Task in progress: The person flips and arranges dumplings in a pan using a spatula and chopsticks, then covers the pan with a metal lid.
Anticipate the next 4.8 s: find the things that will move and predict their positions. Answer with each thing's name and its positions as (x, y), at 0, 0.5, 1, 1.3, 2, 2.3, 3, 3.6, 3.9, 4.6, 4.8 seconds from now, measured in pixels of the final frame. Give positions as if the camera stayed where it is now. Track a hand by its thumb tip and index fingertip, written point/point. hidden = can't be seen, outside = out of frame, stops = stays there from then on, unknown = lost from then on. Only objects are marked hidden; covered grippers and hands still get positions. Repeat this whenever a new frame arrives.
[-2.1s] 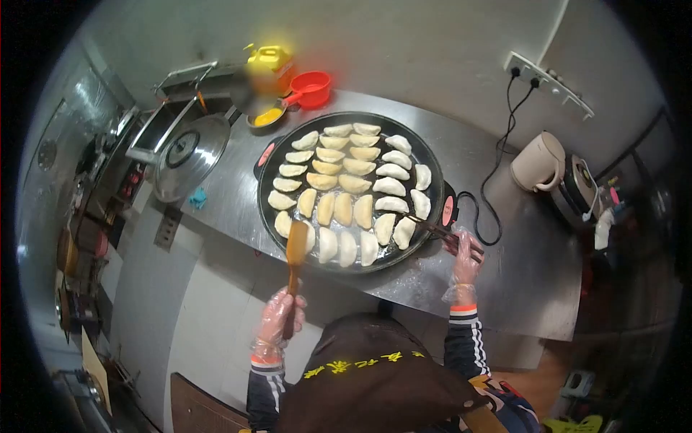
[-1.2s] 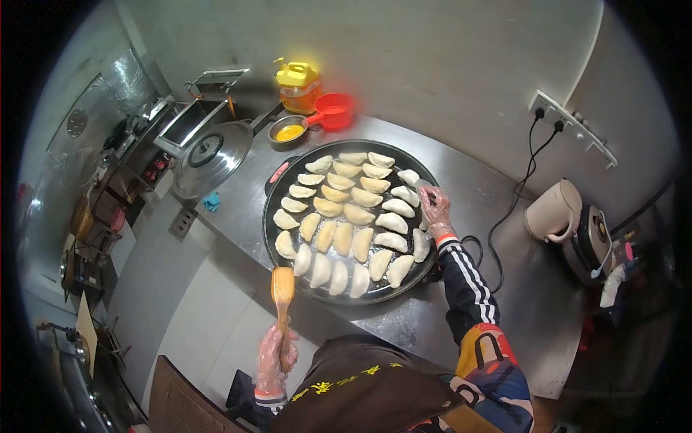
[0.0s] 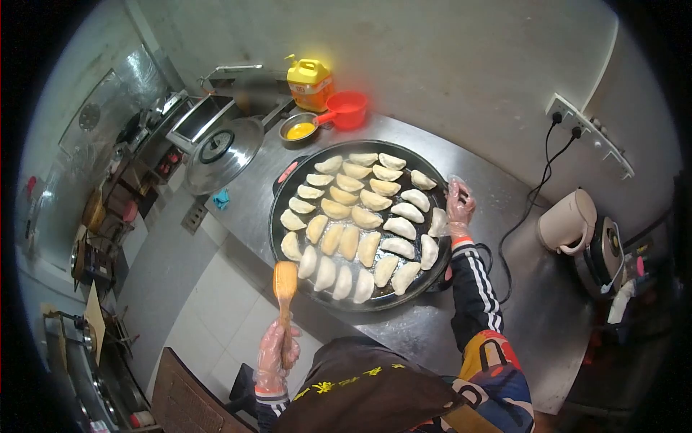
wooden spatula: (284, 303) (288, 298) (280, 308) (284, 305) (312, 294) (301, 299) (404, 207) (410, 201) (417, 200) (414, 204) (402, 199)
pair of dark chopsticks: (452, 192) (457, 200) (439, 188) (457, 189) (459, 225) (451, 199) (454, 194) (463, 195) (460, 200) (460, 201) (464, 206)
crescent dumpling: (416, 199) (416, 199) (416, 199) (416, 199) (416, 199) (416, 199) (418, 198) (427, 192) stops
left hand: (280, 327)/(288, 318) (284, 321)/(292, 313) (277, 331)/(285, 323) (278, 330)/(287, 322) (302, 319)/(310, 311) (295, 321)/(303, 312) (405, 217)/(408, 214) (417, 214)/(417, 215) (418, 217)/(416, 209) (415, 217)/(413, 212) (401, 217)/(398, 207)
right hand: (453, 183)/(452, 184) (456, 194)/(457, 195) (444, 185)/(444, 183) (463, 185)/(460, 186) (460, 225)/(468, 222) (456, 200)/(462, 198) (464, 186)/(461, 188) (476, 187)/(470, 190) (472, 193)/(467, 194) (471, 196)/(467, 195) (476, 202)/(472, 202)

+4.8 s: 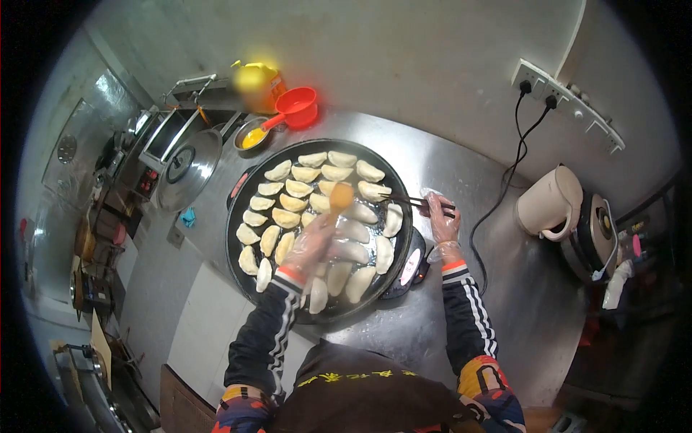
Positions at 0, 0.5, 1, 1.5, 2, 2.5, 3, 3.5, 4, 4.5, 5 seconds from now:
wooden spatula: (336, 208) (335, 236) (332, 226) (340, 229) (344, 221) (329, 261) (333, 249) (331, 243) (333, 240) (321, 283) (331, 279)
pair of dark chopsticks: (417, 202) (398, 202) (404, 208) (406, 216) (399, 213) (398, 220) (396, 222) (398, 225) (388, 231) (397, 237) (394, 243)
left hand: (334, 229)/(336, 216) (333, 249)/(339, 243) (331, 245)/(332, 235) (337, 250)/(341, 240) (342, 240)/(345, 236) (320, 282)/(322, 267) (331, 267)/(335, 258) (330, 266)/(330, 251) (327, 263)/(326, 246) (310, 305)/(312, 289) (323, 296)/(332, 285)
right hand: (430, 197)/(427, 196) (405, 193)/(404, 194) (421, 196)/(416, 200) (415, 210)/(413, 209) (407, 212)/(407, 210) (408, 213)/(406, 213) (410, 210)/(404, 212) (411, 217)/(409, 217) (399, 228)/(398, 226) (412, 237)/(410, 225) (413, 224)/(406, 230)

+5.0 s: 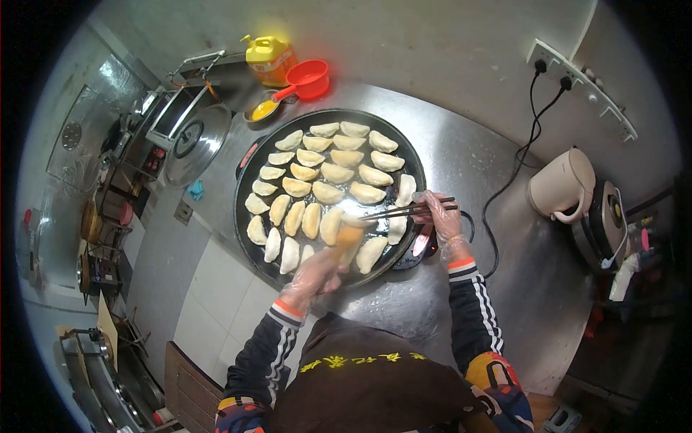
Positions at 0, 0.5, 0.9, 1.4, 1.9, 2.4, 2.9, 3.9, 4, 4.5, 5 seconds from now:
wooden spatula: (343, 247) (335, 231) (332, 236) (338, 222) (386, 200) (374, 234) (347, 237) (365, 248) (369, 250) (347, 255) (336, 252)
pair of dark chopsticks: (408, 211) (408, 206) (409, 224) (434, 226) (413, 217) (437, 191) (430, 194) (411, 238) (413, 234) (422, 236) (430, 230)
left hand: (334, 263)/(343, 253) (332, 254)/(334, 242) (327, 259)/(330, 246) (326, 246)/(332, 230) (377, 229)/(377, 206) (362, 242)/(369, 253) (332, 260)/(340, 243) (357, 258)/(367, 257) (356, 259)/(368, 260) (333, 272)/(341, 257) (321, 270)/(331, 260)
right hand: (428, 192)/(421, 199) (424, 197)/(417, 194) (425, 219)/(421, 216) (436, 225)/(436, 225) (422, 218)/(421, 217) (449, 185)/(448, 181) (439, 188)/(440, 189) (421, 233)/(420, 225) (419, 233)/(418, 226) (431, 227)/(434, 230) (433, 224)/(434, 222)

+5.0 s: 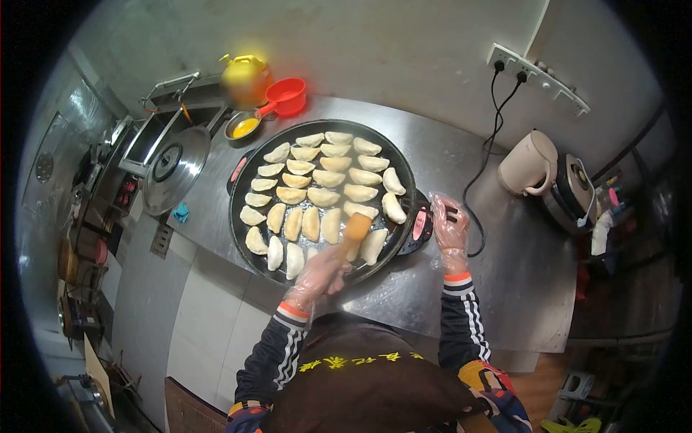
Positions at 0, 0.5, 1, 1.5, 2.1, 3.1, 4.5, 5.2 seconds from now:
wooden spatula: (350, 240) (334, 247) (336, 248) (365, 249) (379, 242) (225, 299) (251, 288) (257, 280)
pair of dark chopsticks: (432, 206) (426, 209) (424, 216) (429, 216) (434, 213) (415, 277) (392, 261) (381, 248)
left hand: (340, 258)/(345, 250) (325, 268)/(329, 255) (325, 270)/(328, 257) (356, 267)/(359, 255) (374, 259)/(372, 247) (222, 320)/(225, 307) (243, 313)/(246, 297) (250, 305)/(252, 290)
right hand: (436, 200)/(435, 200) (445, 193)/(438, 202) (440, 201)/(433, 203) (449, 204)/(442, 206) (449, 203)/(443, 206) (442, 275)/(436, 273) (412, 256)/(411, 255) (393, 245)/(394, 243)

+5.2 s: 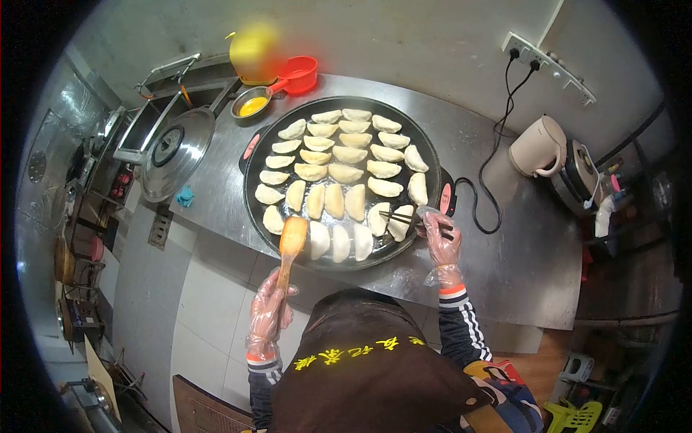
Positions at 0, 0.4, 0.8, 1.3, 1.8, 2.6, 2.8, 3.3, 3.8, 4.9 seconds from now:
wooden spatula: (287, 260) (299, 253) (300, 254) (282, 250) (273, 252) (278, 250) (278, 251) (285, 256) stops
pair of dark chopsticks: (415, 222) (414, 225) (416, 222) (418, 222) (406, 231) (410, 234) (410, 234) (400, 227) (406, 244) (405, 244)
left hand: (281, 288)/(279, 272) (295, 283)/(293, 267) (297, 281)/(294, 265) (272, 276)/(275, 261) (263, 276)/(266, 262) (265, 274)/(269, 259) (265, 274)/(269, 260) (272, 279)/(277, 264) stops
right hand: (428, 218)/(428, 217) (427, 219)/(425, 217) (431, 215)/(428, 213) (425, 219)/(429, 218) (425, 228)/(425, 227) (425, 230)/(425, 231) (424, 232)/(422, 232) (411, 228)/(412, 227) (415, 242)/(424, 242) (415, 240)/(417, 240)

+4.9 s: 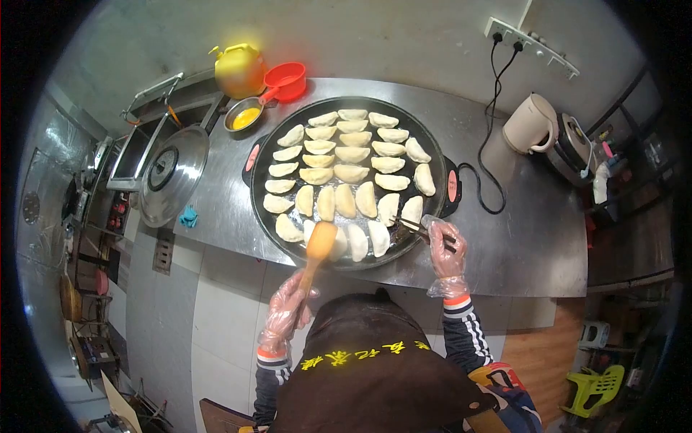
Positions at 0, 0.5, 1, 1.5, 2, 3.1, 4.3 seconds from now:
wooden spatula: (311, 265) (310, 268) (315, 267) (349, 263) (360, 249) (359, 261) (338, 251)
left hand: (304, 288)/(304, 273) (302, 291)/(302, 275) (306, 291)/(307, 275) (341, 289)/(345, 267) (353, 269)/(355, 249) (347, 286)/(350, 266) (332, 277)/(329, 259)

